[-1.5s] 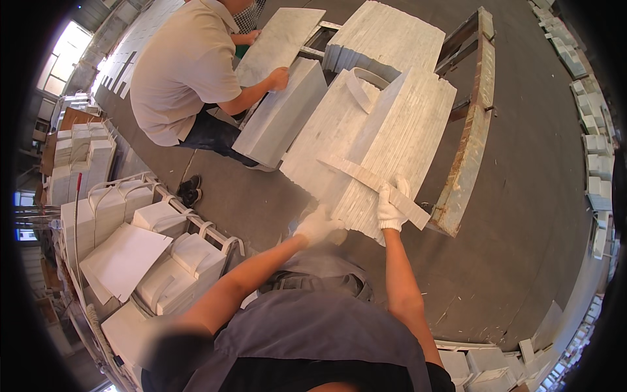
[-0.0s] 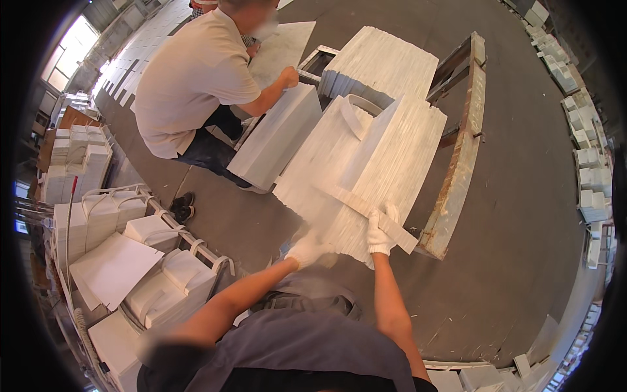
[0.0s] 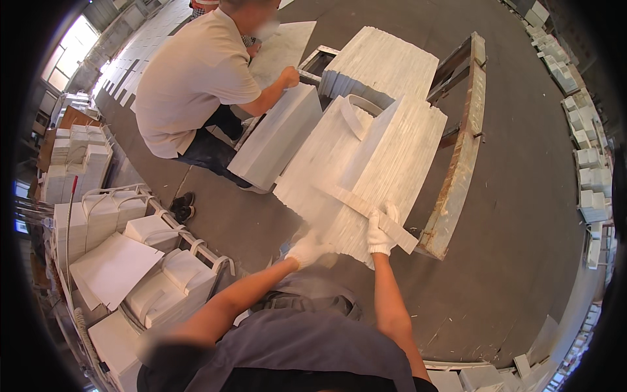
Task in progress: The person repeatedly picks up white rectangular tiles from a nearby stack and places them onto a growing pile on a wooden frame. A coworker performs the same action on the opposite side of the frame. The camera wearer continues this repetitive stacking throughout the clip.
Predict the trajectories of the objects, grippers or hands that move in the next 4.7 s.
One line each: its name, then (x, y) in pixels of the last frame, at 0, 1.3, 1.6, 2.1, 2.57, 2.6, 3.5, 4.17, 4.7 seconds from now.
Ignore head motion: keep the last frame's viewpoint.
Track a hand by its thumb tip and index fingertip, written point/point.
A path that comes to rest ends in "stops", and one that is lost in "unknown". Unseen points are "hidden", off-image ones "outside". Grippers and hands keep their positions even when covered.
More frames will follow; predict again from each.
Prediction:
left hand: (334, 247)/(320, 235) (334, 248)/(318, 237) (334, 247)/(318, 235) (333, 247)/(320, 236) (334, 248)/(319, 235) (334, 248)/(320, 236) (313, 240)/(306, 230) (309, 253)/(301, 244) (310, 254)/(302, 244)
right hand: (373, 212)/(388, 202) (372, 212)/(387, 203) (372, 212)/(387, 202) (373, 211)/(387, 202) (374, 210)/(388, 202) (375, 210)/(388, 202) (389, 214)/(401, 205) (382, 213)/(395, 206) (380, 211)/(394, 205)

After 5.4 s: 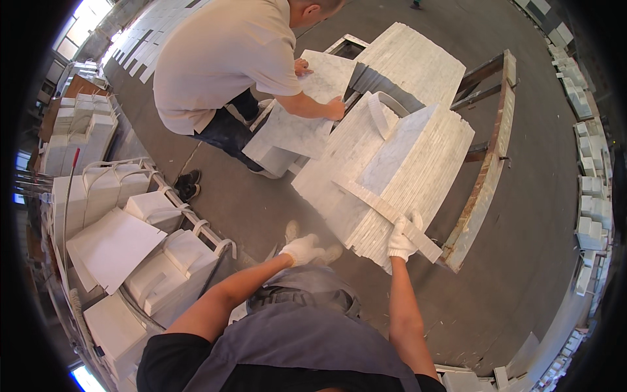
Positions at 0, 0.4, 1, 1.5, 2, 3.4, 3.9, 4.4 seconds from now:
left hand: (324, 253)/(315, 240) (326, 250)/(316, 239) (370, 233)/(355, 214) (372, 233)/(356, 215) (371, 234)/(356, 215) (373, 231)/(355, 214) (375, 229)/(359, 213) (375, 228)/(359, 220)
right hand: (400, 217)/(414, 212) (402, 218)/(412, 212) (409, 209)/(422, 201) (407, 209)/(418, 203) (407, 207)/(419, 203) (406, 209)/(417, 202) stops

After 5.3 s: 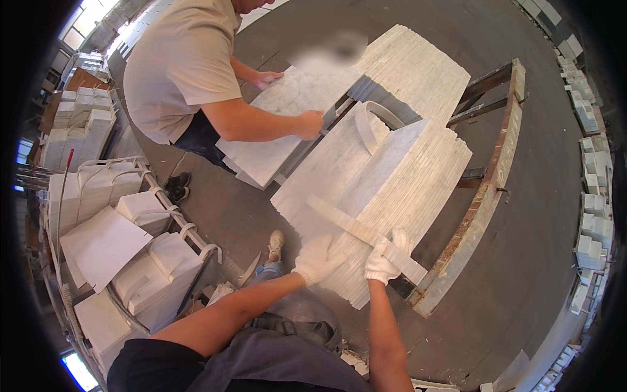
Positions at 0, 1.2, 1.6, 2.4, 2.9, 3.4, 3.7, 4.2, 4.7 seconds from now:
left hand: (344, 257)/(330, 245) (344, 259)/(330, 238) (344, 258)/(329, 237) (342, 255)/(328, 243) (343, 258)/(329, 242) (347, 193)/(351, 166) (379, 152)/(375, 126) (448, 72)/(440, 38) (345, 272)/(360, 254)
right hand: (382, 236)/(393, 233) (382, 237)/(393, 231) (381, 238)/(393, 231) (378, 239)/(391, 232) (379, 239)/(393, 232) (382, 245)/(393, 239) (383, 246)/(393, 242) stops

